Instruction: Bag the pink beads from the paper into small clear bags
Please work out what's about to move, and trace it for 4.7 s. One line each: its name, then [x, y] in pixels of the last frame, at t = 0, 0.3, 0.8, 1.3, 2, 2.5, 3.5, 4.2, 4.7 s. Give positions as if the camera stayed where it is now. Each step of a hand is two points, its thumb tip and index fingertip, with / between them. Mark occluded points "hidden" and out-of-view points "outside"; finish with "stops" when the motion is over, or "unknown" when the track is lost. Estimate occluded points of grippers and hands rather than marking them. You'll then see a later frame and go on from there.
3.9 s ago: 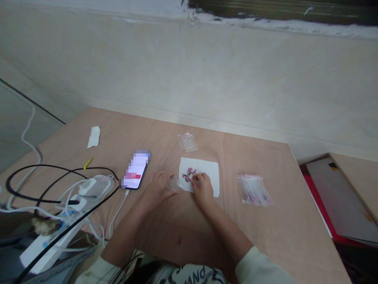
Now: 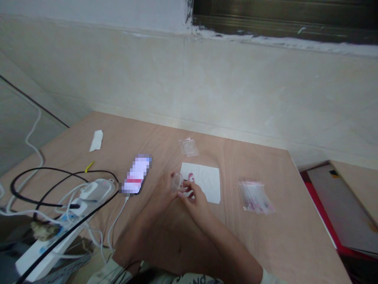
small clear zip bag: [177, 183] [181, 185] [183, 189] [181, 189] [184, 190] [189, 189] [190, 190] [216, 188] [257, 194]
left hand: [182, 189]/[177, 175] [181, 186]/[180, 177] [175, 178]/[177, 179] [175, 182]/[177, 182] [178, 182]/[181, 182] [181, 184]/[182, 185] [188, 187]/[189, 190] [177, 188]/[180, 186] [178, 189]/[178, 188]
right hand: [182, 192]/[182, 186] [192, 183]/[189, 185] [196, 178]/[193, 183] [196, 181]/[195, 182] [194, 189]/[191, 181] [200, 185]/[199, 187] [195, 187]/[195, 188] [233, 183]/[231, 186] [267, 186]/[265, 188]

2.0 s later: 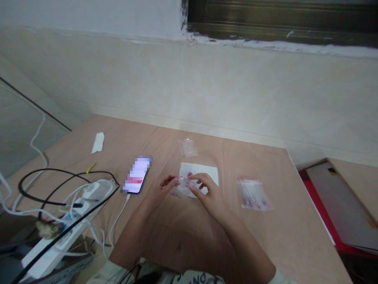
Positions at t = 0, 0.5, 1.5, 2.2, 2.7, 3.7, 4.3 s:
small clear zip bag: [182, 188] [187, 187] [188, 188] [213, 186] [255, 192] stops
left hand: [177, 180]/[179, 181] [180, 183]/[181, 183] [186, 185]/[187, 188] [175, 186]/[178, 184] [177, 187]/[177, 187] [175, 187]/[176, 189] [172, 187]/[174, 190]
right hand: [191, 187]/[189, 179] [197, 182]/[196, 185] [193, 185]/[193, 185] [229, 181]/[228, 184] [264, 184]/[262, 185] [223, 173]/[222, 165] [189, 156]/[189, 154]

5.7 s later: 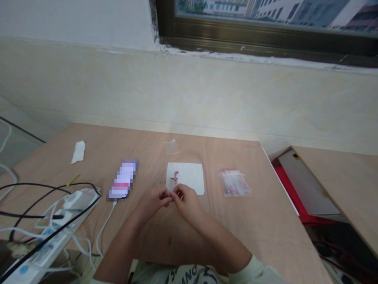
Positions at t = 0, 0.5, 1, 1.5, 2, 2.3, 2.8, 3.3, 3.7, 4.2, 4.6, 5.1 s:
small clear zip bag: [171, 189] [171, 191] [170, 198] [161, 187] [161, 186] [164, 185] [163, 183] stops
left hand: [172, 197]/[171, 201] [165, 194]/[162, 197] [169, 205]/[173, 188] [163, 194]/[162, 182] [164, 193]/[163, 182] [166, 191]/[165, 181] [166, 190]/[164, 180] stops
right hand: [173, 194]/[174, 197] [178, 196]/[179, 198] [178, 194]/[178, 199] [177, 185]/[176, 184] [176, 184]/[175, 184] [172, 183]/[170, 182] [178, 179]/[176, 180] [175, 181]/[174, 179] [175, 181]/[175, 182] [179, 174]/[176, 172] [175, 177]/[174, 177] [178, 175]/[177, 174]

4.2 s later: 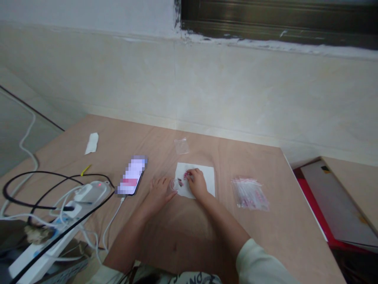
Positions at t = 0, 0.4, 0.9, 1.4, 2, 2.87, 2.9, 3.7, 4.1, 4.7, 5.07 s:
small clear zip bag: [174, 185] [174, 186] [174, 185] [175, 185] [174, 185] [178, 188] [178, 189] [188, 193] [186, 195] stops
left hand: [175, 191]/[174, 181] [175, 191]/[174, 181] [176, 190]/[174, 182] [176, 190]/[174, 180] [175, 190]/[174, 179] [177, 192]/[176, 181] [178, 193]/[177, 181] [179, 199]/[181, 200] [180, 195]/[182, 199] [184, 197]/[185, 199] [181, 194]/[181, 197]
right hand: [188, 176]/[186, 174] [184, 179]/[184, 180] [188, 177]/[186, 176] [189, 175]/[185, 173] [182, 183]/[181, 181] [179, 190]/[176, 188] [179, 192]/[176, 189] [197, 198]/[198, 200] [193, 198]/[194, 200] stops

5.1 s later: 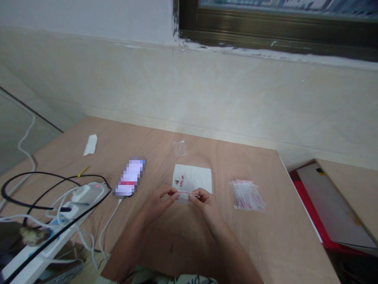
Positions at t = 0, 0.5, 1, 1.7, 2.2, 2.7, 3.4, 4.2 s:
small clear zip bag: [184, 196] [187, 197] [218, 197] [255, 198] stops
small clear zip bag: [180, 148] [180, 148] [180, 148] [178, 148] [188, 149] [179, 199] [186, 209] [178, 207]
left hand: [178, 195]/[178, 198] [176, 192]/[179, 193] [163, 193]/[163, 198] [162, 195]/[164, 198] [162, 196]/[163, 199] [167, 197]/[171, 194] [173, 205]/[174, 207] [177, 206]/[177, 212]

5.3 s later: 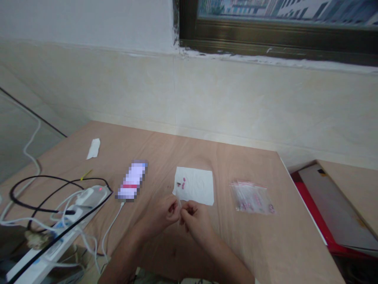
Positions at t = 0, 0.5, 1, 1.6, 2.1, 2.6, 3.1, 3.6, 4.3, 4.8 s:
small clear zip bag: [179, 207] [177, 204] [171, 194] [170, 188] stops
left hand: [174, 210]/[174, 213] [170, 210]/[181, 190] [170, 201]/[171, 186] [170, 194]/[170, 180] stops
right hand: [184, 210]/[182, 214] [182, 210]/[182, 215] [183, 184]/[183, 189] [181, 178]/[181, 179] [186, 180]/[185, 181] [189, 185]/[185, 186] [185, 187]/[183, 186] [185, 188]/[182, 187] [185, 184]/[182, 182] [187, 185]/[185, 183]

